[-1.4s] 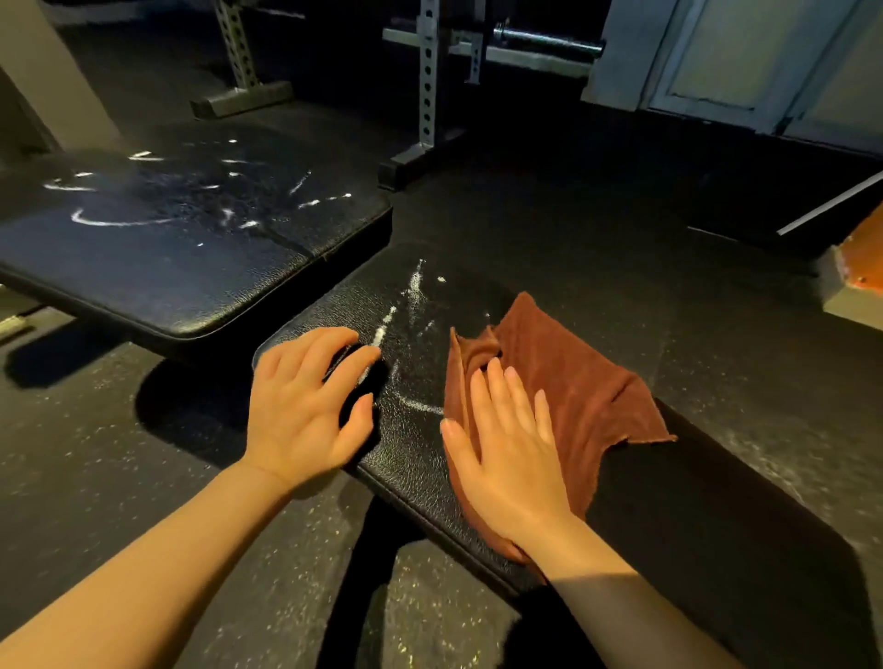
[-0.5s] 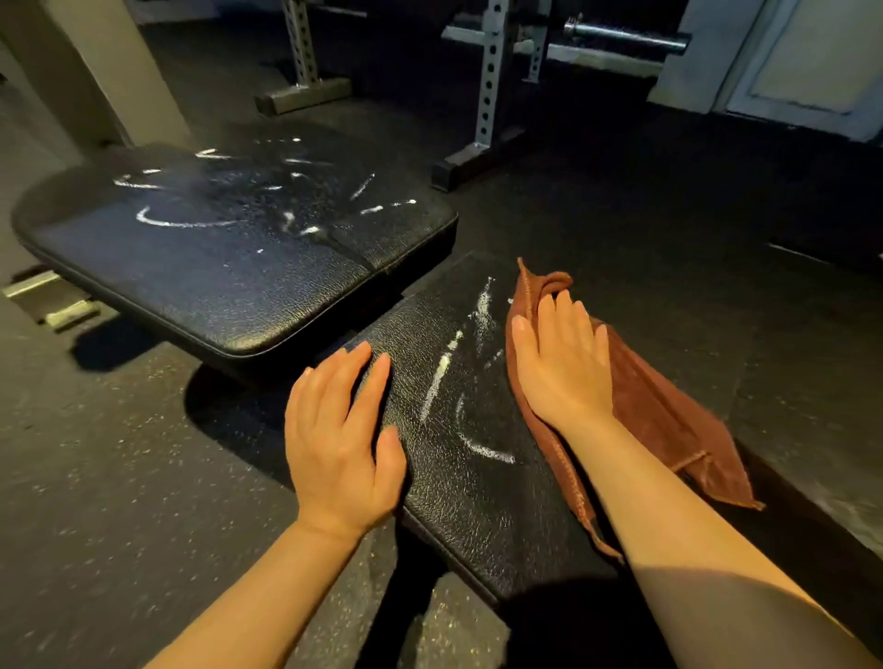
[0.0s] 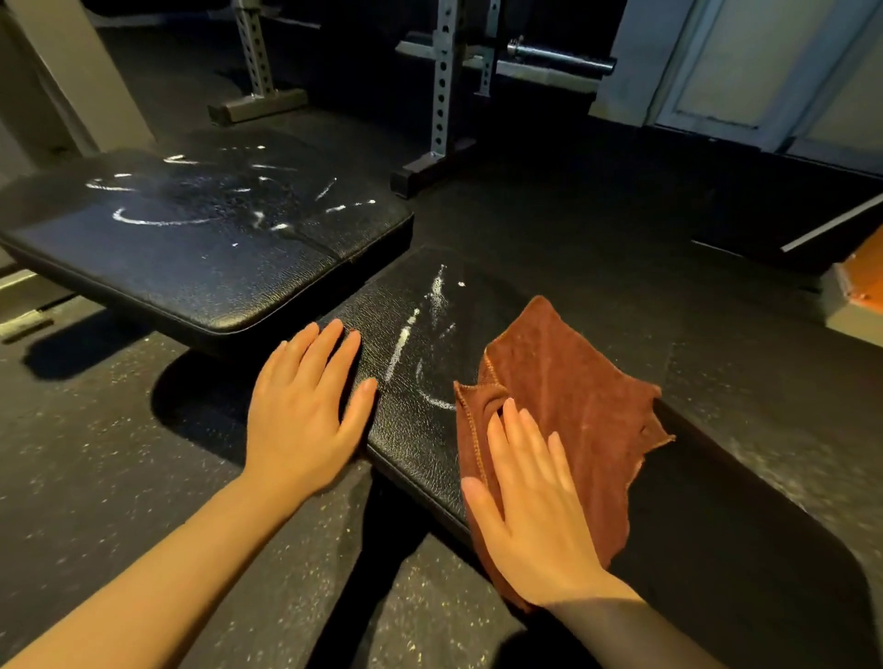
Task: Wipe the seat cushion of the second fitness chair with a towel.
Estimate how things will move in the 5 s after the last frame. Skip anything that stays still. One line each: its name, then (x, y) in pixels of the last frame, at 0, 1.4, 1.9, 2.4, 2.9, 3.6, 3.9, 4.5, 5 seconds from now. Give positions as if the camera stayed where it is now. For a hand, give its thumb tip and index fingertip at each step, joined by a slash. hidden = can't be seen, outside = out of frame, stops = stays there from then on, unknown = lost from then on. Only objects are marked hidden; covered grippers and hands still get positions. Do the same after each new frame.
reddish-brown towel: (559, 421) (517, 403) (508, 325) (498, 376) (482, 346) (566, 400) (546, 433) (485, 337) (589, 416)
left hand: (365, 374)/(345, 335) (338, 349)/(342, 306) (337, 361)/(342, 308) (342, 359)/(340, 315) (333, 350)/(325, 304) (341, 357)/(330, 310) (339, 352)/(327, 305) (327, 351)/(315, 308) (344, 357)/(338, 314)
right hand: (477, 481)/(493, 411) (418, 420)/(427, 376) (432, 261)/(452, 239) (426, 424)/(430, 373) (370, 308)/(385, 267) (517, 369)/(540, 341) (432, 418)/(451, 363) (425, 267)/(444, 243) (549, 370)/(563, 343)

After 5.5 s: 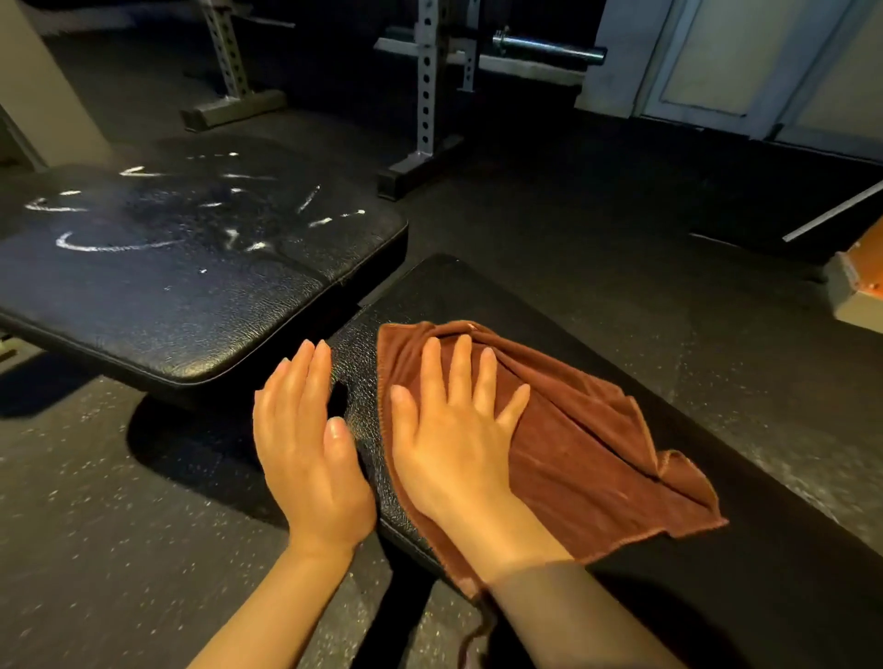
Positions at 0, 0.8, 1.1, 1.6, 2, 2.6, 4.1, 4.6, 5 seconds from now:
reddish-brown towel: (545, 441) (501, 397) (490, 438) (513, 363) (591, 417) (738, 585) (494, 320) (524, 309) (582, 362)
left hand: (325, 403)/(310, 342) (349, 403)/(337, 352) (354, 427)/(346, 365) (345, 426)/(361, 373) (340, 422)/(348, 375) (502, 493)/(474, 434) (461, 347)/(443, 293) (443, 289)/(436, 255) (518, 307)/(516, 288)
right hand: (399, 379)/(431, 331) (375, 374)/(397, 319) (380, 441)/(398, 367) (418, 283)/(447, 257) (544, 363)/(562, 334) (621, 487)/(640, 437) (477, 317)/(484, 304) (461, 276)/(465, 281) (534, 345)/(542, 354)

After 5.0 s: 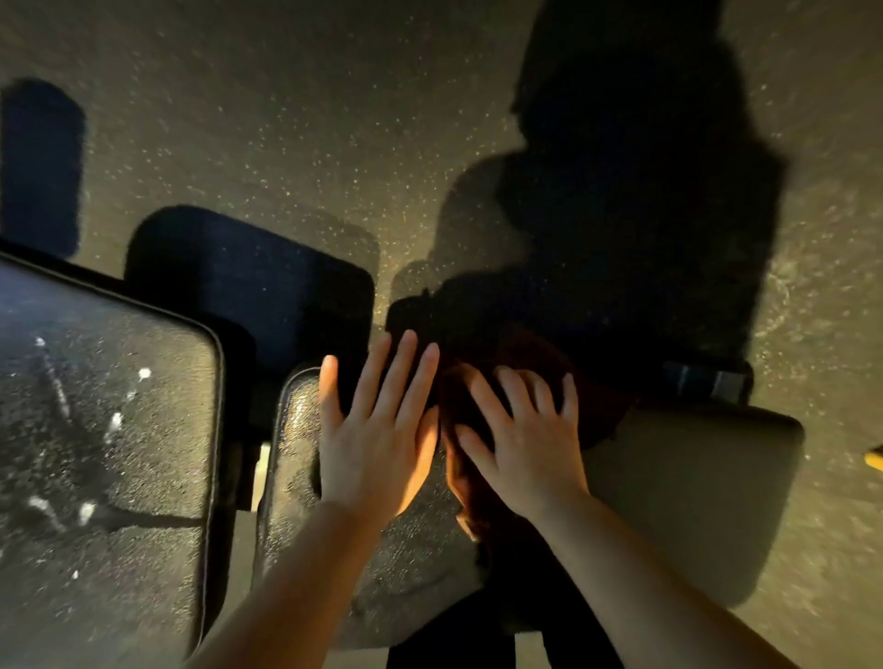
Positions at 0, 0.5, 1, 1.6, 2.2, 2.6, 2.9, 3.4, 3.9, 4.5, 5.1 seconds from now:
reddish-brown towel: (517, 414) (561, 401) (621, 424) (576, 433) (601, 432) (662, 442) (640, 429) (629, 441) (479, 399) (319, 398) (296, 443)
left hand: (428, 402)/(418, 343) (441, 404)/(426, 348) (450, 404)/(449, 356) (444, 407)/(447, 356) (444, 407)/(445, 357) (445, 407)/(444, 358) (447, 406)/(448, 358) (449, 402)/(452, 351) (391, 441)/(399, 386) (311, 581)/(277, 523) (366, 607)/(301, 553)
right hand: (460, 429)/(474, 384) (480, 426)/(489, 384) (573, 442)/(597, 385) (515, 446)/(529, 379) (544, 443)/(549, 390) (620, 440)/(640, 384) (523, 438)/(546, 370) (584, 420)/(585, 369) (412, 422)/(404, 350) (339, 488)/(297, 440) (282, 534)/(295, 460)

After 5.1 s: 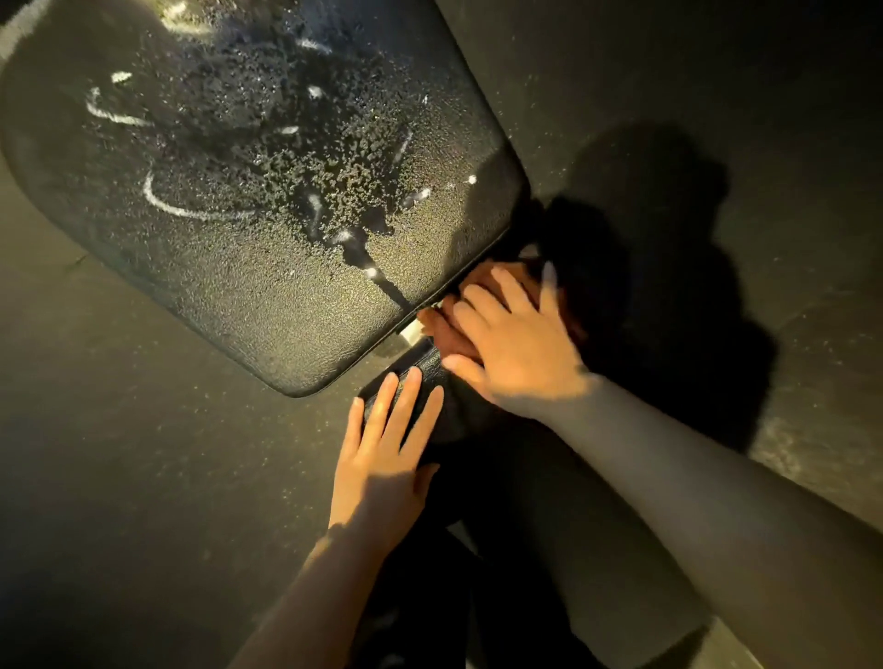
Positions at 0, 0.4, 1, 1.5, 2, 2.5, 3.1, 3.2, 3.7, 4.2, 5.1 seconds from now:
reddish-brown towel: (497, 310) (462, 348) (501, 316) (600, 365) (611, 395) (691, 511) (694, 587) (689, 590) (635, 484) (489, 383) (318, 428)
left hand: (428, 464)/(429, 389) (372, 481)/(362, 419) (417, 444)/(415, 383) (491, 384)/(526, 322) (533, 400)/(575, 339) (633, 490)/(659, 433) (649, 500)/(678, 464) (645, 487)/(666, 453) (549, 459)/(573, 424) (368, 357)/(394, 320) (257, 436)/(297, 430)
right hand: (447, 363)/(467, 322) (417, 411)/(407, 373) (479, 321)/(487, 287) (569, 374)/(623, 333) (603, 377)/(622, 352) (692, 493)/(706, 469) (670, 556)/(697, 572) (661, 549)/(688, 561) (588, 445)/(640, 449) (398, 370)/(467, 338) (323, 455)/(313, 421)

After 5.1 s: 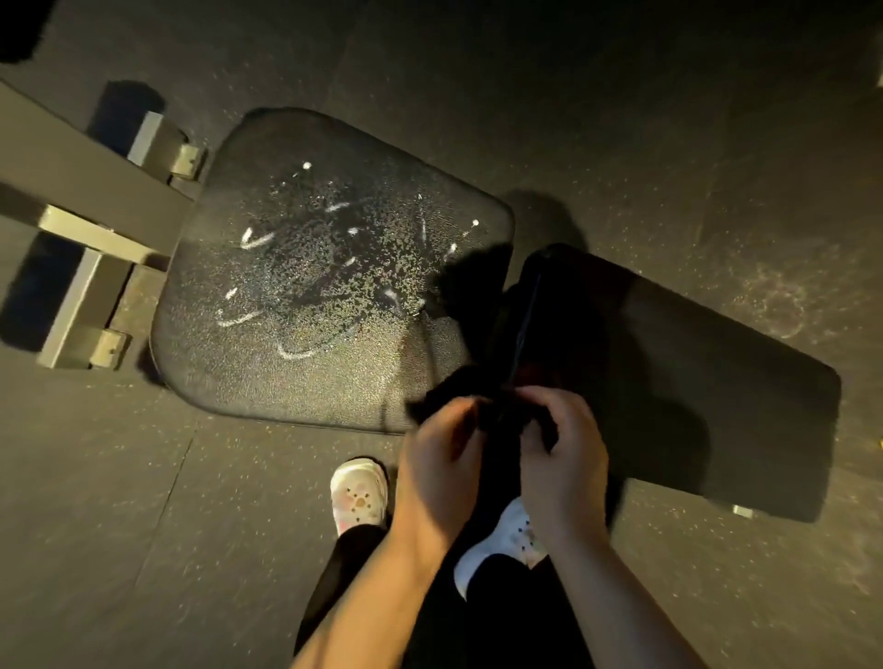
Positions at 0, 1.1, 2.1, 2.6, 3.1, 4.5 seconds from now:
reddish-brown towel: (513, 393) (457, 327) (444, 358) (474, 255) (432, 377) (436, 371)
left hand: (481, 422)/(501, 404) (387, 407)/(396, 368) (375, 396)/(373, 355) (377, 397)/(383, 366) (358, 393)/(348, 362) (352, 378)/(349, 347)
right hand: (524, 413)/(511, 386) (438, 332)/(463, 298) (441, 316)/(477, 273) (472, 213)/(489, 185) (412, 404)/(449, 346) (406, 370)/(445, 331)

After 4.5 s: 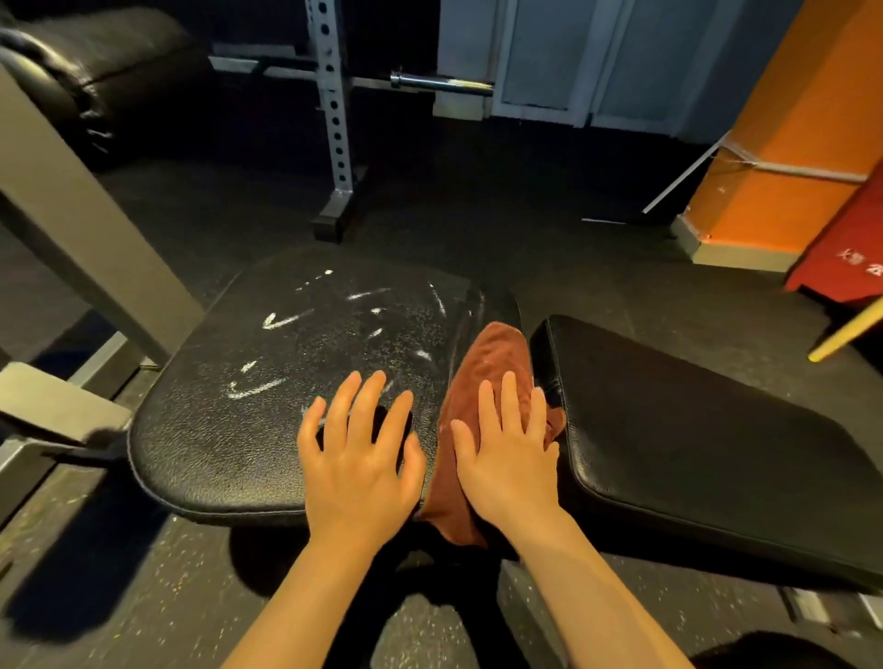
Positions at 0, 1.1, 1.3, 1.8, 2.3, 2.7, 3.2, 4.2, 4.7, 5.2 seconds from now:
reddish-brown towel: (490, 421) (494, 417) (498, 420) (490, 335) (488, 367) (489, 405) (481, 339) (491, 418) (493, 435) (492, 433)
left hand: (403, 425)/(395, 391) (397, 430)/(400, 391) (391, 430)/(394, 390) (408, 434)/(423, 398) (405, 430)/(411, 403) (406, 427)/(408, 401) (408, 432)/(418, 414) (406, 426)/(404, 415) (404, 426)/(406, 415) (522, 517)/(513, 431)
right hand: (458, 420)/(488, 378) (459, 420)/(491, 381) (471, 418)/(505, 379) (468, 305)/(488, 281) (466, 374)/(478, 339) (467, 386)/(480, 348) (472, 305)/(485, 286) (473, 375)/(486, 343) (464, 502)/(477, 458) (572, 426)/(557, 404)

